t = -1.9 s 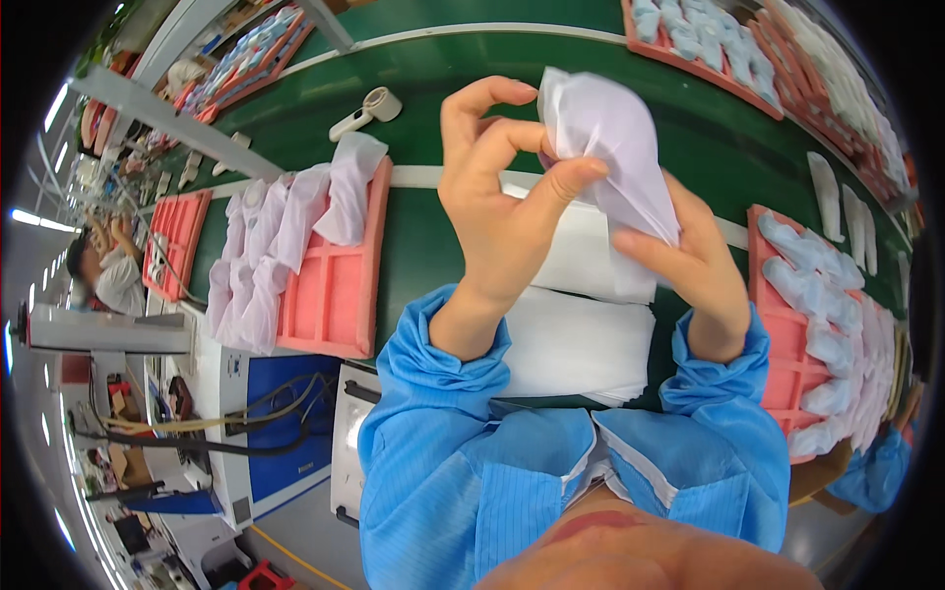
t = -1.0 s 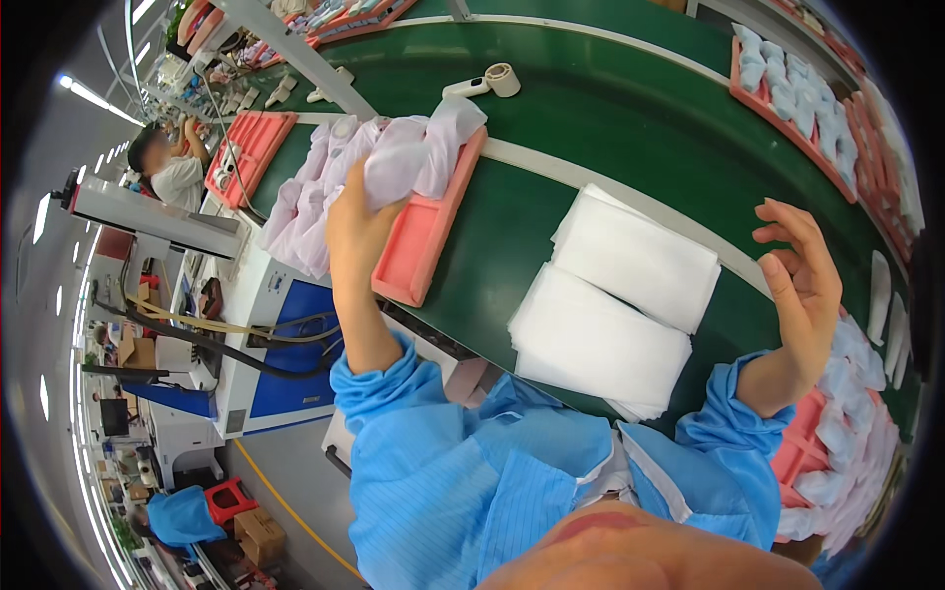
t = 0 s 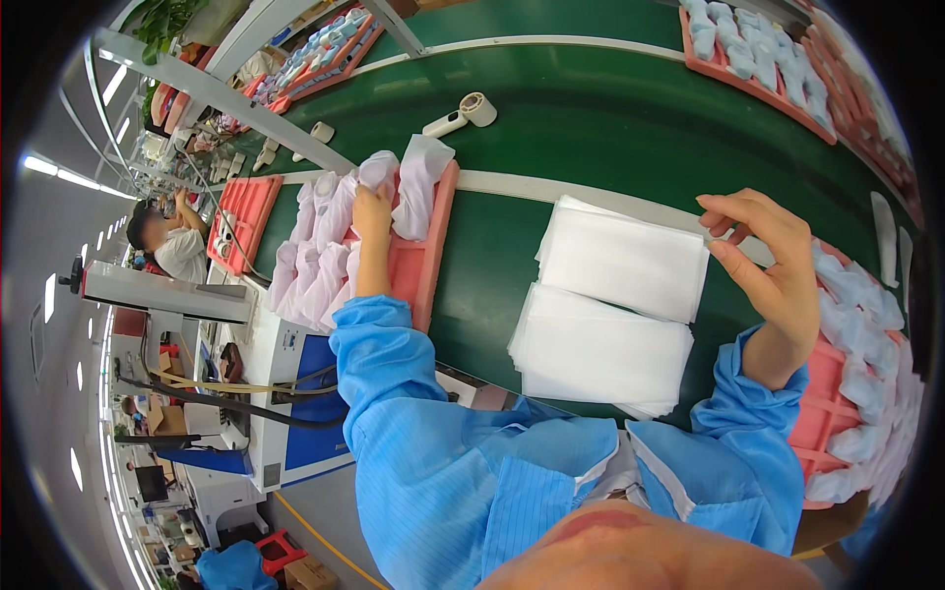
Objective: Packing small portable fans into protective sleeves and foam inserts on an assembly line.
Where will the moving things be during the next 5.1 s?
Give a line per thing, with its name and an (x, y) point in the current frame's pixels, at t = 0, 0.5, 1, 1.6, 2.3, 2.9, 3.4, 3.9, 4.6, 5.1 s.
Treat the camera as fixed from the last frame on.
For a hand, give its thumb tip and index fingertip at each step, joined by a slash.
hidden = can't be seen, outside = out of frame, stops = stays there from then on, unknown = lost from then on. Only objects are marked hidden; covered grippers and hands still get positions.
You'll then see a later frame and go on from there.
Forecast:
cream handheld fan: (465, 114) (465, 114) (623, 119) (778, 166) (771, 213) (695, 181) (703, 175) (657, 162) (596, 165) (770, 143)
white protective sleeve: hidden hidden hidden hidden (667, 210) (670, 143) (699, 169) (663, 170) (603, 164) (770, 143)
left hand: (384, 184)/(367, 190) (446, 119)/(417, 87) (621, 147)/(596, 89) (686, 270)/(680, 245) (656, 183)/(647, 185) (668, 192)/(665, 185) (688, 222)/(700, 205) (642, 196)/(606, 110) (544, 118)/(532, 114) (638, 153)/(641, 129)
right hand: (718, 247)/(707, 199) (722, 244)/(710, 199) (723, 201)/(731, 148) (766, 192)/(788, 149) (775, 247)/(788, 184) (671, 202)/(685, 125) (673, 187)/(701, 122) (641, 218)/(669, 148) (647, 242)/(656, 212) (749, 174)/(758, 150)

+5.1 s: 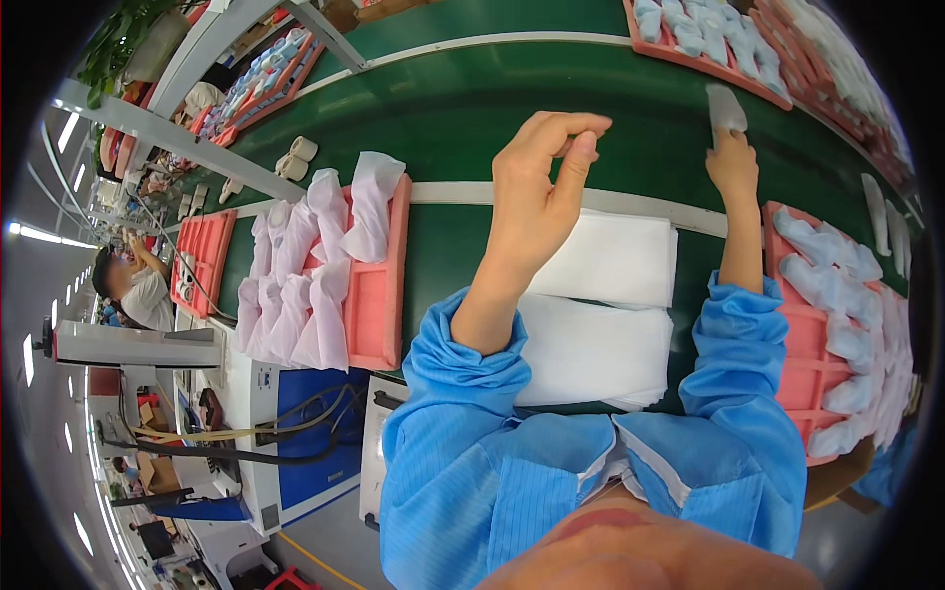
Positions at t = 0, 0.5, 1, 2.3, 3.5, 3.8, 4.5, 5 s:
cream handheld fan: (727, 115) (823, 168) stops
white protective sleeve: (727, 115) (823, 168) stops
left hand: (598, 144)/(598, 118) (513, 220)/(592, 71) (506, 244)/(603, 77) (653, 276)/(660, 265) (654, 280)/(657, 277) (652, 277)/(664, 278) (622, 207)/(488, 116) (619, 198)/(501, 114)
right hand: (708, 149)/(715, 124) (644, 208)/(635, 189) (657, 213)/(658, 194) (643, 198)/(629, 181) (650, 218)/(645, 213) (651, 221)/(643, 214) (633, 197)/(610, 193) (635, 195)/(625, 165)

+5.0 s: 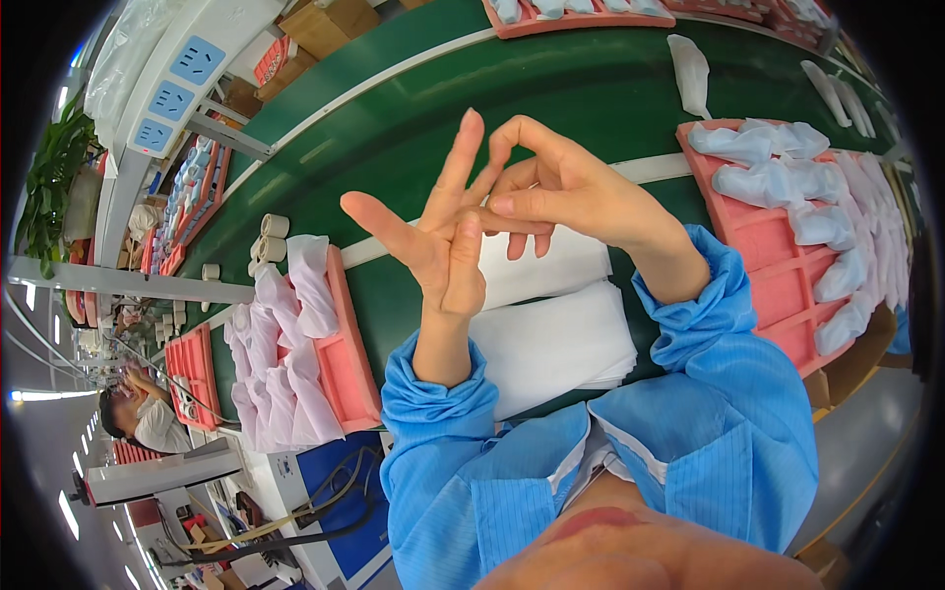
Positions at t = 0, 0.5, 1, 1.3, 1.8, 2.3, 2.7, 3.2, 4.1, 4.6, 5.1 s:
left hand: (482, 211)/(329, 198) (477, 217)/(332, 184) (489, 229)/(339, 180) (486, 240)/(343, 185) (488, 232)/(377, 186) (524, 295)/(561, 274) (542, 276)/(575, 254) (547, 275)/(580, 253) stops
right hand: (497, 201)/(487, 172) (488, 212)/(460, 215) (504, 226)/(481, 227) (502, 233)/(468, 203) (499, 215)/(468, 190) (531, 215)/(504, 176) (520, 215)/(506, 194) (518, 215)/(514, 199) (515, 217)/(512, 206) stops

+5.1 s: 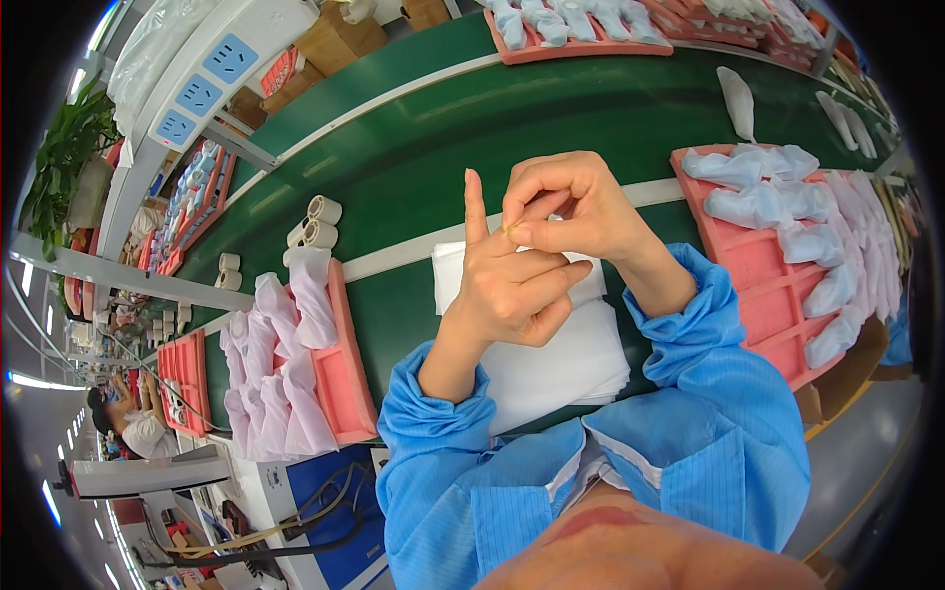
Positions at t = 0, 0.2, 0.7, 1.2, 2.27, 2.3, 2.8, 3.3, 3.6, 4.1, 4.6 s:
cream handheld fan: (316, 236) (316, 236) (316, 236) (316, 236) (595, 108) (610, 105) (666, 127) (555, 182) (518, 209) (514, 173) (451, 174)
white protective sleeve: hidden hidden hidden hidden hidden hidden (549, 260) (524, 197) (503, 192) (513, 168) (464, 168)
cream handheld fan: (320, 212) (320, 212) (320, 212) (320, 212) (320, 212) (320, 212) (320, 212) (320, 212) (320, 212) (320, 212) (356, 194)
left hand: (550, 292)/(583, 269) (549, 293)/(583, 268) (553, 284)/(580, 261) (409, 175)/(404, 139) (554, 226)/(530, 202) (563, 244)/(548, 229) (554, 250)/(545, 249) (466, 187)/(471, 183) (459, 206)/(464, 196) (515, 222)/(509, 160) (441, 207)/(378, 173)
right hand: (519, 238)/(516, 226) (519, 237)/(515, 225) (526, 238)/(516, 216) (574, 138)/(549, 131) (586, 132)/(584, 90) (596, 117)/(595, 81) (647, 139)/(638, 89) (549, 220)/(514, 153) (506, 224)/(467, 156) (499, 204)/(502, 126) (487, 223)/(479, 176)

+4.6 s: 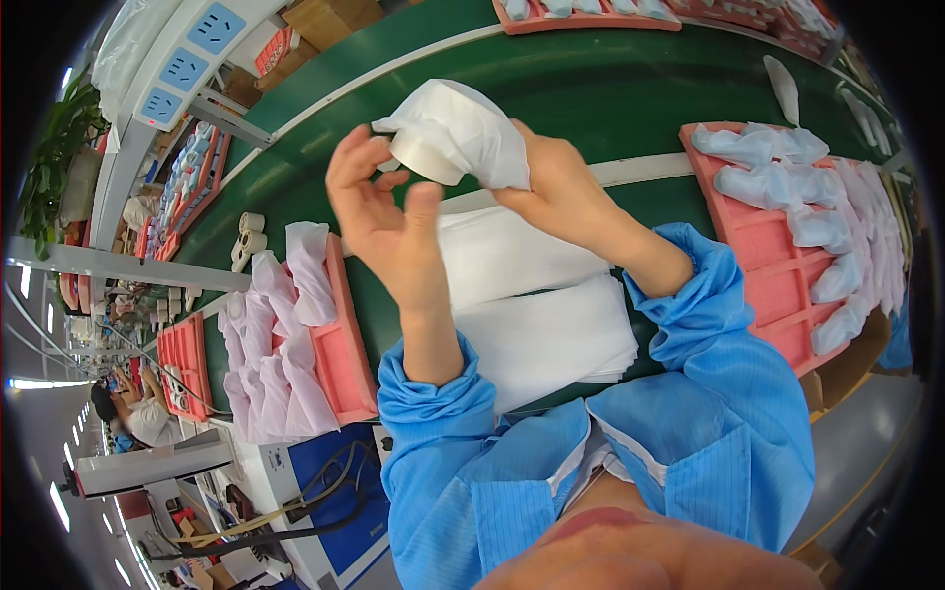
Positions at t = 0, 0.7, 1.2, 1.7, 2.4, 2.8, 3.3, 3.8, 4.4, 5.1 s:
cream handheld fan: (450, 137) (566, 59) (626, 83) stops
white protective sleeve: (465, 130) (565, 59) (626, 83) stops
cream handheld fan: (359, 167) (384, 152) (493, 129) (604, 59) (596, 124) (511, 179) (524, 132) (432, 166) (437, 165) (581, 76)
white protective sleeve: hidden hidden hidden hidden (560, 166) (506, 141) (530, 126) (437, 158) (427, 169) (581, 76)
cream handheld fan: hidden (277, 229) (277, 229) (277, 229) (277, 229) (277, 229) (277, 229) (277, 229) (277, 229) (297, 212)
left hand: (439, 176)/(372, 142) (411, 139)/(359, 134) (510, 144)/(461, 97) (581, 246)/(565, 233) (487, 172)/(481, 173) (422, 167)/(430, 157) (515, 191)/(494, 120) (410, 204)/(353, 158) (475, 201)/(436, 205) (319, 170)/(288, 178)
right hand: (488, 194)/(480, 145) (578, 107)/(587, 89) (490, 163)/(492, 112) (573, 86)/(594, 33) (583, 179)/(557, 98) (501, 206)/(464, 138) (502, 164)/(514, 96) (486, 223)/(476, 166) (492, 195)/(495, 158) (609, 116)/(615, 84)

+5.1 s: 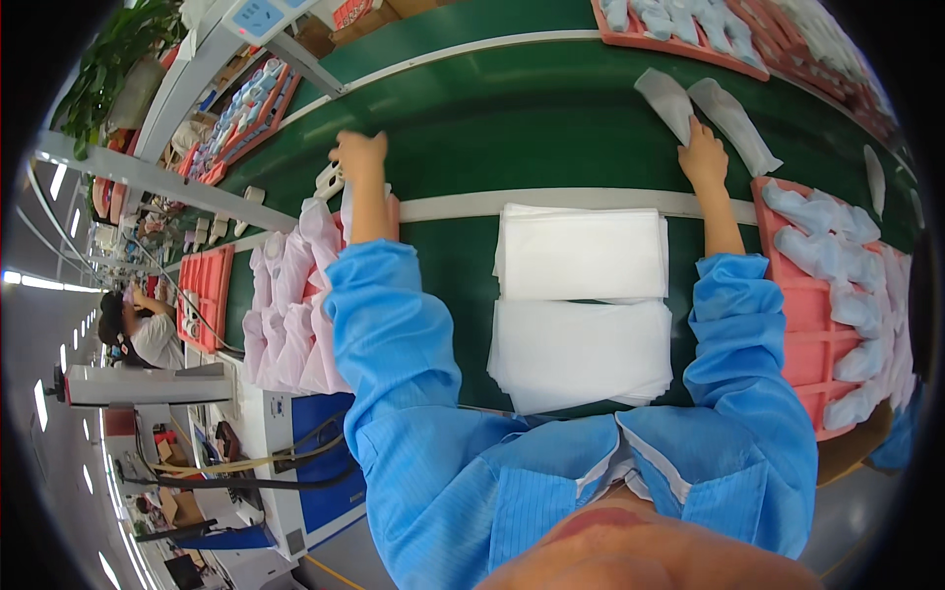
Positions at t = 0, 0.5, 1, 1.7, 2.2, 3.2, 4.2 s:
cream handheld fan: (666, 100) (726, 131) stops
white protective sleeve: (666, 100) (726, 131) stops
cream handheld fan: (349, 171) (420, 151) (617, 112) (701, 106) (718, 159) (612, 166) (571, 141)
white protective sleeve: hidden hidden hidden (578, 245) (592, 187) (577, 162) (547, 138)
left hand: (380, 134)/(345, 136) (428, 153)/(394, 130) (595, 177)/(578, 168) (628, 247)/(614, 239) (561, 166)/(559, 168) (582, 219)/(590, 143) (552, 198)/(528, 200)
right hand: (680, 145)/(692, 115) (611, 130)/(616, 97) (597, 137)/(612, 97) (648, 121)/(679, 72) (672, 209)/(666, 110) (574, 188)/(590, 131) (583, 197)/(582, 143)

